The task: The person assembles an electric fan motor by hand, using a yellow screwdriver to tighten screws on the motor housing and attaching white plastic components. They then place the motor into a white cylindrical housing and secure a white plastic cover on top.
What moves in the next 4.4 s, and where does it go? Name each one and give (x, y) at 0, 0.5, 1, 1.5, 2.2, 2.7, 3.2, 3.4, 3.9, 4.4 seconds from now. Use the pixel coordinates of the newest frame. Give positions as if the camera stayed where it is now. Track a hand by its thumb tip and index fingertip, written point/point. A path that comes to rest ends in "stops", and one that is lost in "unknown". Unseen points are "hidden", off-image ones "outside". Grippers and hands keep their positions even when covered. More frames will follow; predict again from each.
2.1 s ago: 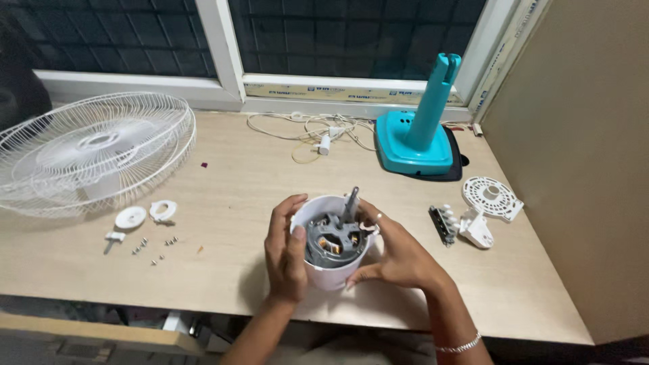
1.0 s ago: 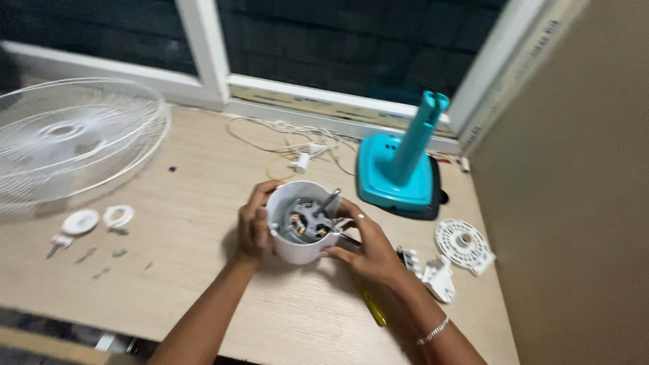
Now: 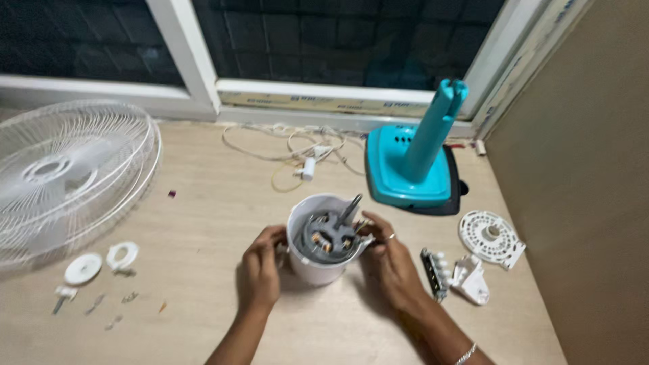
white cylindrical housing with fan motor: (323, 239) (323, 239) (323, 239) (316, 182) (359, 135) (354, 130) (345, 121) (342, 118) stops
round white slotted plastic cover: (490, 236) (490, 236) (451, 209) (443, 145) (392, 124) (371, 125) (372, 127) (369, 122) (368, 127) (355, 121)
left hand: (260, 235)/(284, 232) (241, 219)/(272, 221) (227, 210)/(259, 210) (317, 250)/(299, 167) (358, 193)/(352, 130) (353, 192)/(341, 119) (342, 182)/(361, 111) (345, 178)/(356, 126) (359, 161)/(358, 123) (359, 163)/(358, 116)
right hand: (379, 249)/(365, 214) (369, 215)/(362, 192) (449, 209)/(459, 198) (450, 154)/(451, 136) (401, 138)/(410, 120) (382, 140)/(390, 113) (381, 141)/(383, 105) (382, 143)/(378, 108) (376, 131)/(373, 123) (358, 120)/(361, 109)

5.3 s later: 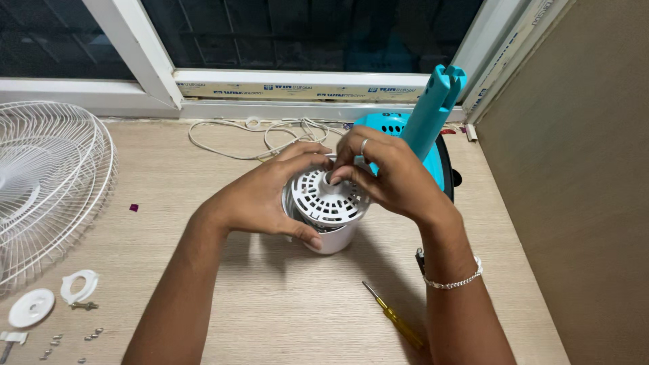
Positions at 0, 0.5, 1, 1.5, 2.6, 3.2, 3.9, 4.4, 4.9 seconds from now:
white cylindrical housing with fan motor: (324, 211) (324, 213) (328, 213) (328, 222) (324, 222) (322, 230) stops
round white slotted plastic cover: (330, 193) (331, 197) (334, 199) (330, 213) (326, 213) (322, 218) (320, 211) stops
left hand: (314, 251)/(330, 163) (317, 252)/(331, 171) (340, 249)/(311, 168) (344, 261)/(308, 165) (348, 258)/(304, 184) (332, 264)/(308, 181) (327, 258)/(293, 166) (308, 253)/(293, 167) (324, 259)/(301, 174)
right hand: (330, 180)/(342, 166) (337, 195)/(341, 181) (331, 193)/(349, 185) (328, 195)/(343, 187) (317, 200)/(328, 198) (318, 193)/(329, 190) (323, 177)/(335, 176) (321, 184)/(332, 181) (322, 184)/(331, 181)

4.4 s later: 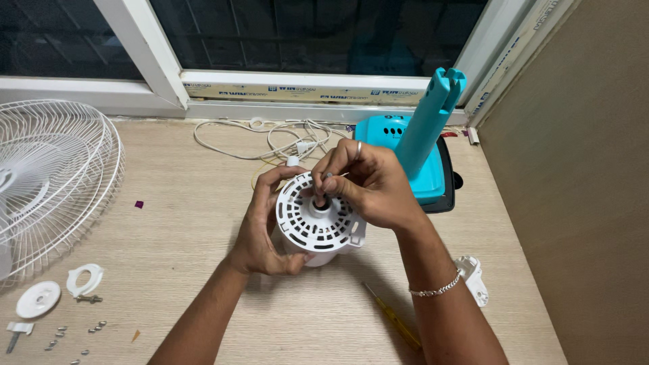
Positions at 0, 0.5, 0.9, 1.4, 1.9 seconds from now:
left hand: (307, 253)/(293, 167) (323, 259)/(301, 174) (307, 249)/(301, 183) (308, 252)/(304, 186) (320, 251)/(307, 188)

